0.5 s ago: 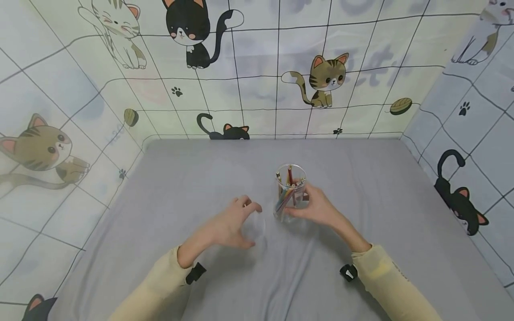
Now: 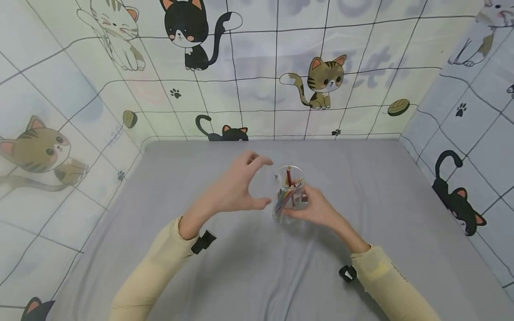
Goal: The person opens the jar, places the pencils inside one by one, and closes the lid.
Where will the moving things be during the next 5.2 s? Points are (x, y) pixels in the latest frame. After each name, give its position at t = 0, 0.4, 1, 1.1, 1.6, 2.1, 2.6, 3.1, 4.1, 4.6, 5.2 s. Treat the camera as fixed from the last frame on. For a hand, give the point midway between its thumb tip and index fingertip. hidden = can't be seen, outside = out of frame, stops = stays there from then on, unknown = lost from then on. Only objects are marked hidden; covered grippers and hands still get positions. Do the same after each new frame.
clear round plastic lid: (264, 183) (287, 177) (291, 177) (291, 177) (290, 176) stops
left hand: (274, 184) (294, 177) (300, 177) (301, 178) (300, 177) (301, 178) (298, 176) stops

